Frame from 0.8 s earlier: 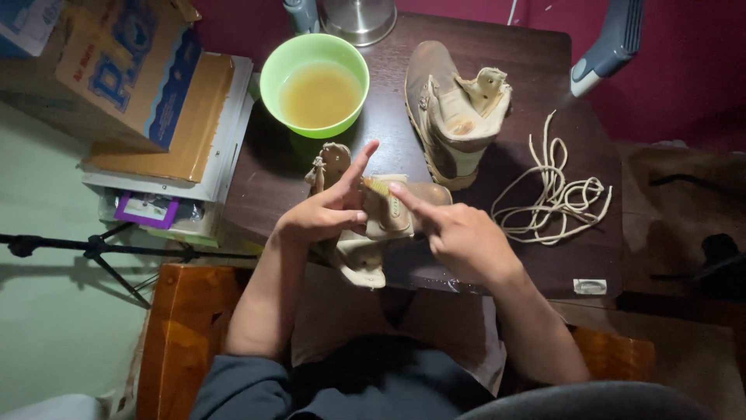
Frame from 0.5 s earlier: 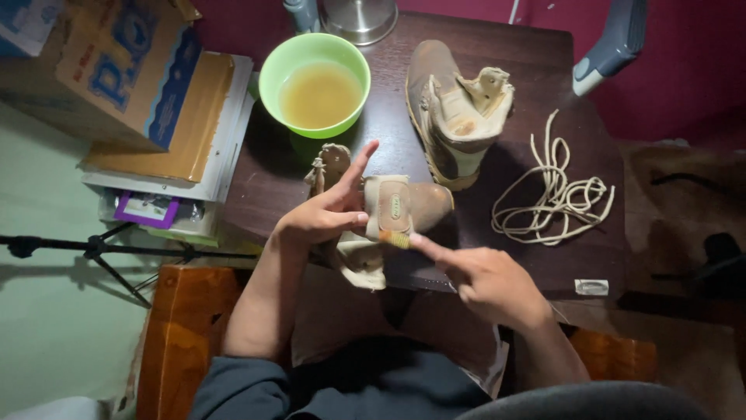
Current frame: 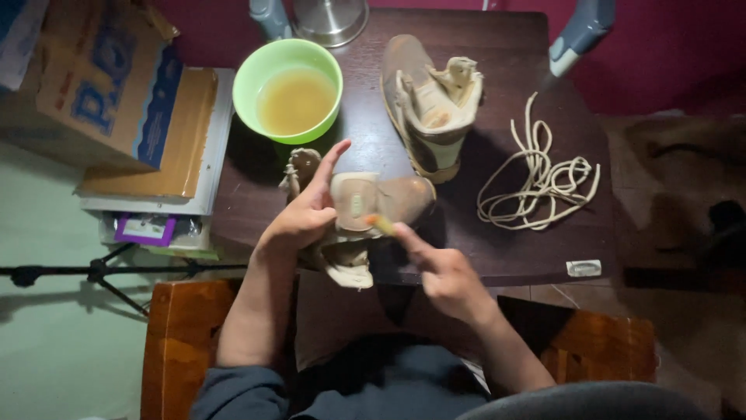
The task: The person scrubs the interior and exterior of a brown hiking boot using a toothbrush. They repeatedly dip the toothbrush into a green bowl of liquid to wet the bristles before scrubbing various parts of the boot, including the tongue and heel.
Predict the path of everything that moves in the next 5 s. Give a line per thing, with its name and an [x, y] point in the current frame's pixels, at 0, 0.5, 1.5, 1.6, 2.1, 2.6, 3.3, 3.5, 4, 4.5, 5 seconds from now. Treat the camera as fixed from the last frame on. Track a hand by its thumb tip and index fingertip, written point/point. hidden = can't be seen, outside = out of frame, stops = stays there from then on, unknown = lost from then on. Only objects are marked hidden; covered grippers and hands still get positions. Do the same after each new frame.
brown hiking boot: [359, 213] [351, 219] [348, 215] [347, 212] [350, 216] [351, 211] [347, 205] [356, 197] [340, 203] [342, 202] [331, 213]
yellow and orange toothbrush: [388, 228] [381, 215] [371, 212] [378, 203] [370, 201] [378, 212] [399, 193] [427, 186] [416, 206] [419, 210] [412, 215]
left hand: [332, 216]/[347, 136] [350, 222]/[324, 171] [345, 205]/[321, 169] [343, 205]/[316, 169] [348, 207]/[324, 177] [335, 202]/[315, 173] [336, 187]/[313, 163] [368, 220]/[363, 166] [353, 284]/[327, 234] [323, 259]/[333, 226] [326, 261]/[264, 178]
right hand: [432, 277]/[395, 224] [407, 261]/[387, 218] [393, 266]/[378, 214] [399, 264]/[385, 211] [392, 254]/[375, 205] [401, 273]/[383, 220] [428, 250]/[402, 201] [445, 238]/[433, 194] [435, 251]/[422, 213] [440, 257]/[423, 219] [429, 261]/[419, 224]

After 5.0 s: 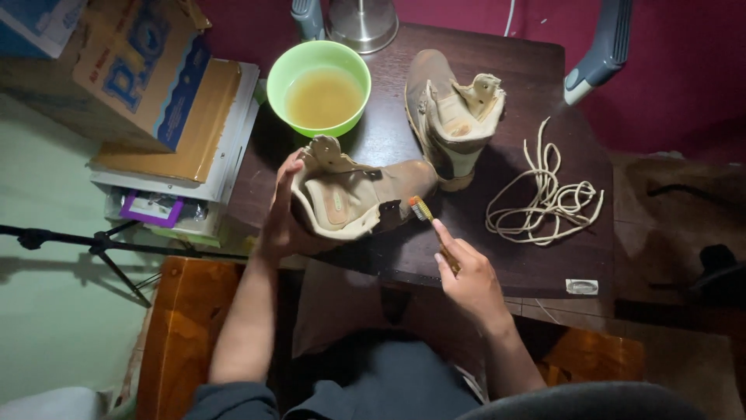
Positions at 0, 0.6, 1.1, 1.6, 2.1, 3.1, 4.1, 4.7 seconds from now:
brown hiking boot: [356, 201] [344, 219] [347, 224] stops
yellow and orange toothbrush: [428, 215] [407, 219] [329, 223] [343, 200] [338, 232] [360, 208] [405, 208] [376, 228]
left hand: [344, 247]/[298, 160] [308, 213]/[276, 205] [306, 236]/[277, 229] [314, 235]/[284, 231] [295, 239]/[275, 238] [293, 239]/[281, 236] [289, 236]/[280, 237] [285, 233]/[284, 234]
right hand: [439, 260]/[434, 223] [420, 266]/[413, 228] [358, 275]/[336, 233] [377, 237]/[347, 207] [376, 272]/[345, 240] [390, 240]/[367, 213] [438, 254]/[411, 214] [419, 263]/[384, 232]

